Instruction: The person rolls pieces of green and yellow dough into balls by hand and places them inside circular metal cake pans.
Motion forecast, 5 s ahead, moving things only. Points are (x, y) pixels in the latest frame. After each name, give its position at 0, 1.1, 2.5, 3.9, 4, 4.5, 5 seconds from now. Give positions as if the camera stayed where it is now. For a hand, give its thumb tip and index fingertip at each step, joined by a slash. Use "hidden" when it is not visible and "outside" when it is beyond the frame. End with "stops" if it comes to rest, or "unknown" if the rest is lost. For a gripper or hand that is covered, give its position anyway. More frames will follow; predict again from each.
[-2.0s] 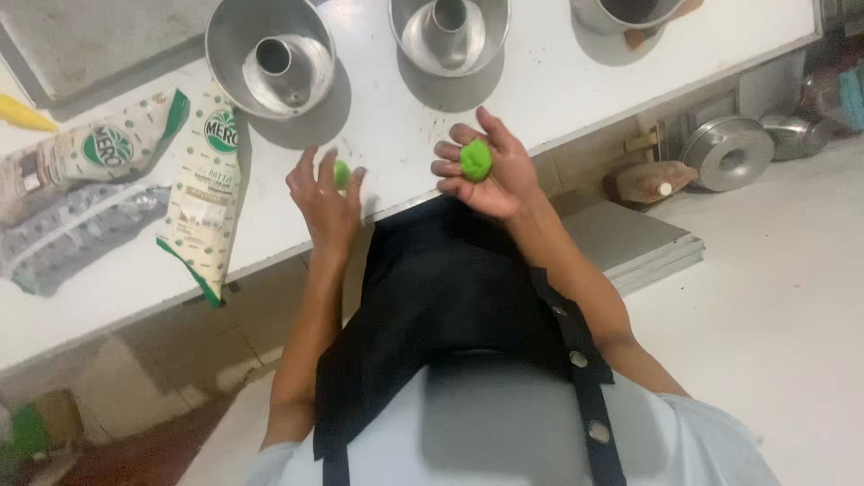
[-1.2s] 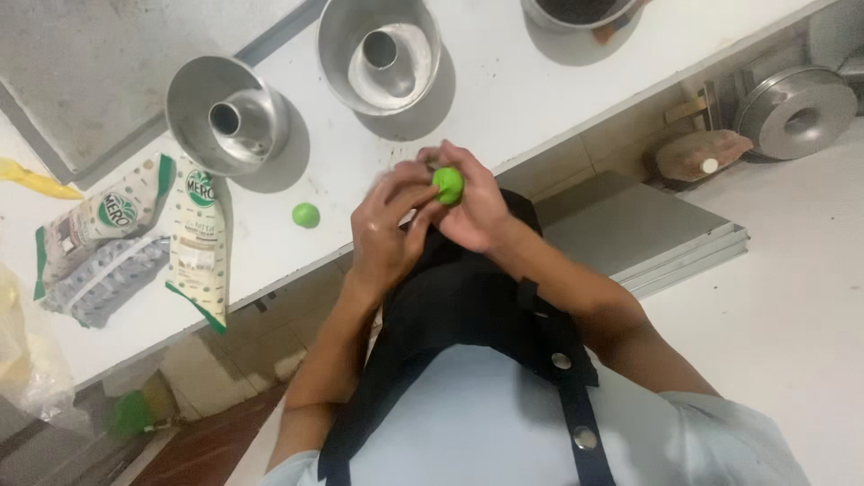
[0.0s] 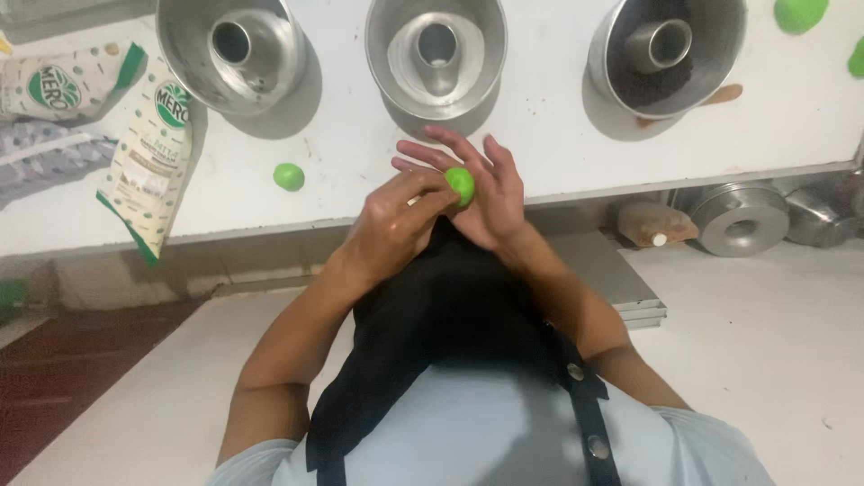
green dough ball: (459, 186) (460, 87) (467, 88) stops
green dough ball: (288, 177) (288, 177) (309, 160) (304, 165) (295, 165) (264, 149) (264, 149)
left hand: (454, 197)/(458, 201) (217, 168)/(213, 162) (337, 176)/(299, 146) (319, 184)/(292, 155) (325, 179)/(305, 149) (262, 177)/(231, 147) (253, 193)/(240, 172)
right hand: (495, 138)/(429, 127) (452, 106)/(491, 27) outside (523, 117)/(538, 118) (534, 146)/(540, 147) (485, 143)/(498, 144) (509, 134)/(517, 136)

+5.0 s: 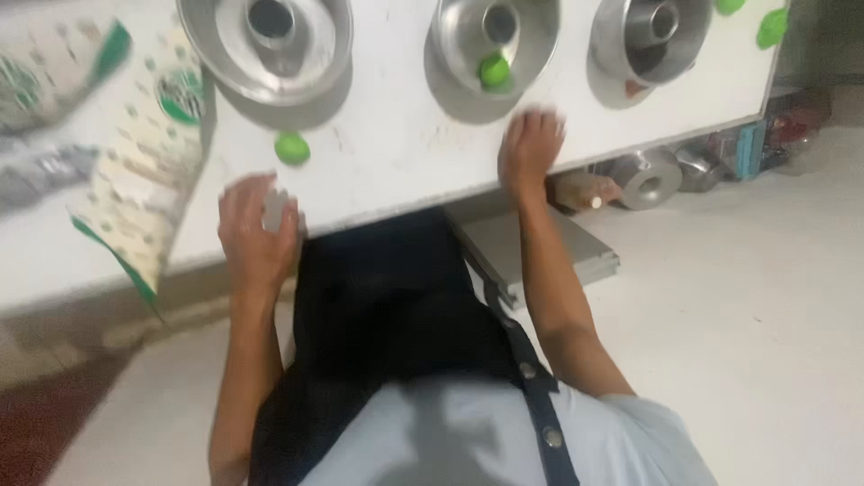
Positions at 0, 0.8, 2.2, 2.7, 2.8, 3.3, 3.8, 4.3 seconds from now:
yellow dough ball: hidden hidden hidden hidden (484, 177) (584, 173) (645, 130) (643, 119)
left hand: (292, 198)/(276, 177) (298, 187)/(291, 170) (338, 195)/(336, 176) (370, 197)/(366, 184) (400, 195)/(399, 178) (606, 188)/(616, 181) (650, 144)/(660, 129) (654, 169)/(664, 154)
right hand: (523, 115)/(526, 117) (483, 161)/(490, 154) (495, 157)/(501, 154) (469, 158)/(474, 163) (484, 159)/(478, 165) (563, 125)/(545, 158) (645, 77)/(623, 87) (639, 68)/(648, 77)

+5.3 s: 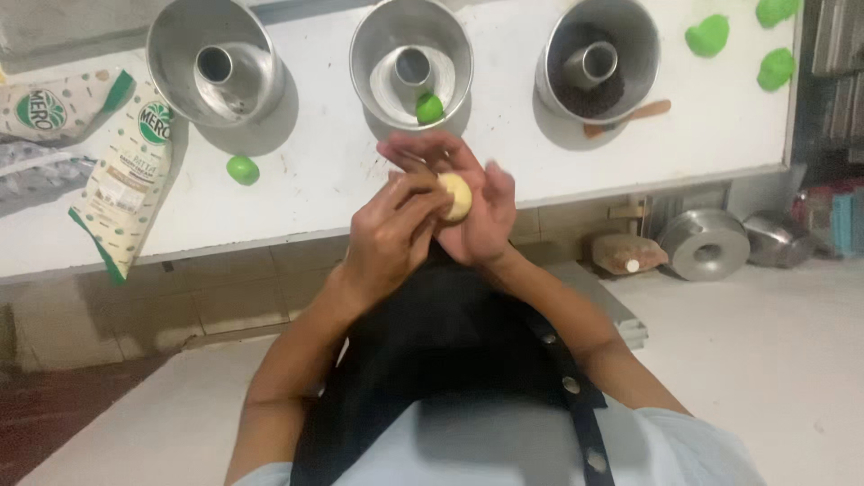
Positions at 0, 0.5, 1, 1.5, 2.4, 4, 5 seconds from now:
yellow dough ball: (454, 197) (419, 223) (436, 232) (465, 214) (455, 185) hidden (374, 102)
round metal tube cake pan: (412, 65) (412, 65) (412, 65) (412, 65) (412, 65) (411, 57) (371, 51)
left hand: (445, 204)/(450, 203) (408, 237)/(408, 232) (420, 230)/(426, 238) (461, 217)/(459, 224) (452, 186)/(452, 186) (401, 122)/(384, 125) (269, 192)/(213, 186)
right hand: (500, 161)/(422, 128) (465, 163)/(385, 153) (477, 171)/(394, 162) (518, 155)/(427, 133) (470, 156)/(434, 164) (443, 91)/(413, 20) outside

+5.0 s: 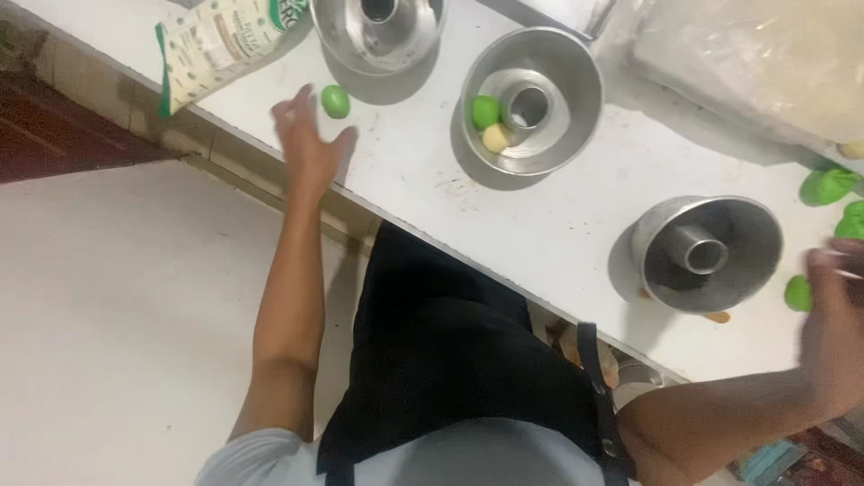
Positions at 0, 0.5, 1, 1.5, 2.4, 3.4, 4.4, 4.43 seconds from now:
green dough ball: (335, 101) (439, 176) (424, 195) (455, 218) (483, 222) (529, 151) (519, 148) (518, 148)
left hand: (352, 129)/(308, 87) (425, 190)/(418, 128) (391, 208)/(393, 202) (432, 221)/(440, 228) (476, 230)/(478, 229) (350, 146)/(348, 142) (489, 114)/(478, 114) (490, 116)/(479, 115)
right hand: (822, 256)/(825, 247) (422, 189)/(452, 153) (442, 191)/(402, 170) (500, 195)/(456, 143) (533, 186)/(463, 154) (549, 150)/(589, 76) (543, 143)/(599, 72) (550, 149)/(612, 77)

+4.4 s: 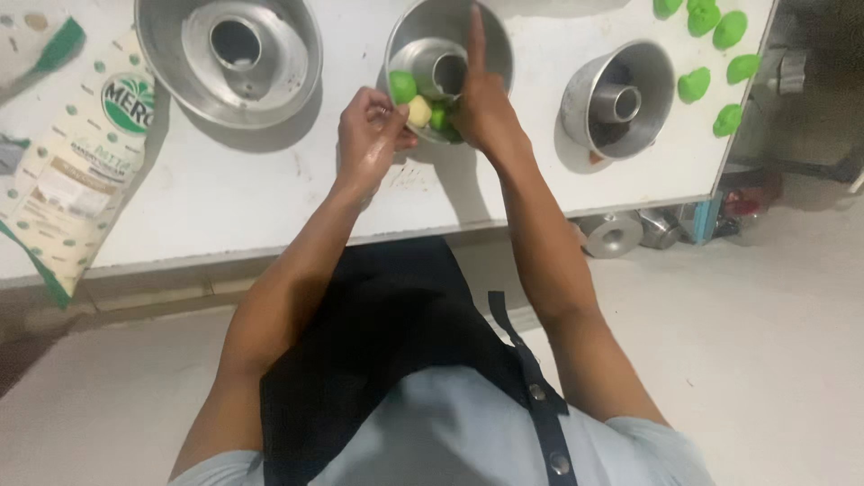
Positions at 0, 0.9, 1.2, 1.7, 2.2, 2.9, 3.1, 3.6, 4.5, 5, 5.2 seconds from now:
yellow dough ball: hidden outside outside (633, 116) (492, 185) (479, 188) (475, 189) (466, 191) (466, 188) (467, 187) (469, 182)
left hand: (407, 104)/(395, 108) (430, 144)/(421, 133) (420, 167)/(414, 156) (387, 180)/(386, 169) (310, 201)/(310, 192) (283, 205)/(285, 200) (295, 207)/(297, 202) (285, 199)/(289, 194) stops
right hand: (466, 100)/(485, 10) outside outside (616, 134)/(626, 83) (470, 196)/(479, 190) (444, 200)/(452, 194) (456, 150)/(463, 150) (447, 191)/(450, 194) (461, 146)/(467, 143) (525, 171)/(512, 172) (438, 174)/(451, 174)

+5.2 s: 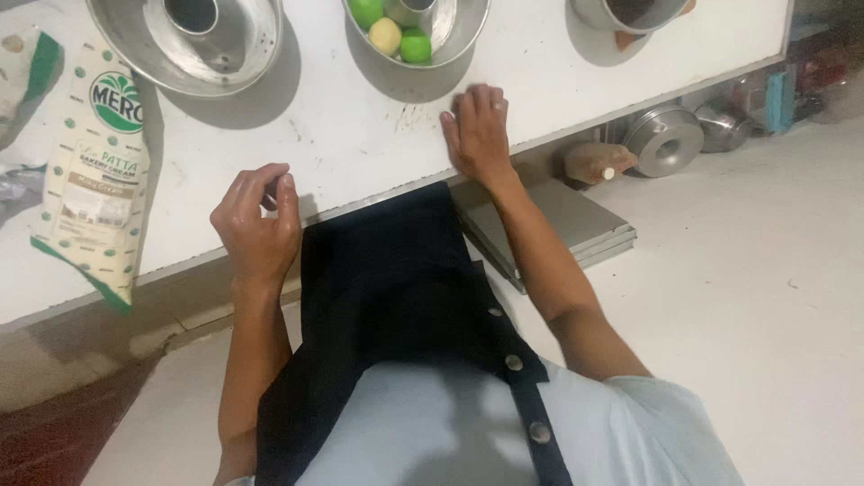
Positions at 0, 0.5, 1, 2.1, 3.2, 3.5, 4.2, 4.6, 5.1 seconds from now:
yellow dough ball: (480, 114) (483, 92) hidden (437, 37) (366, 20) stops
round metal tube cake pan: (416, 12) (416, 12) (416, 12) (416, 12) outside outside outside stops
left hand: (283, 175)/(288, 172) (280, 173)/(285, 168) (260, 166)/(266, 163) (334, 116)/(341, 111) (376, 66)/(341, 57) (346, 71)/(324, 55) (355, 114)/(354, 110) (307, 165)/(306, 159) (302, 185)/(302, 181)
right hand: (444, 114)/(458, 110) (471, 71)/(478, 87) (471, 141)/(467, 119) (443, 31)/outside unknown

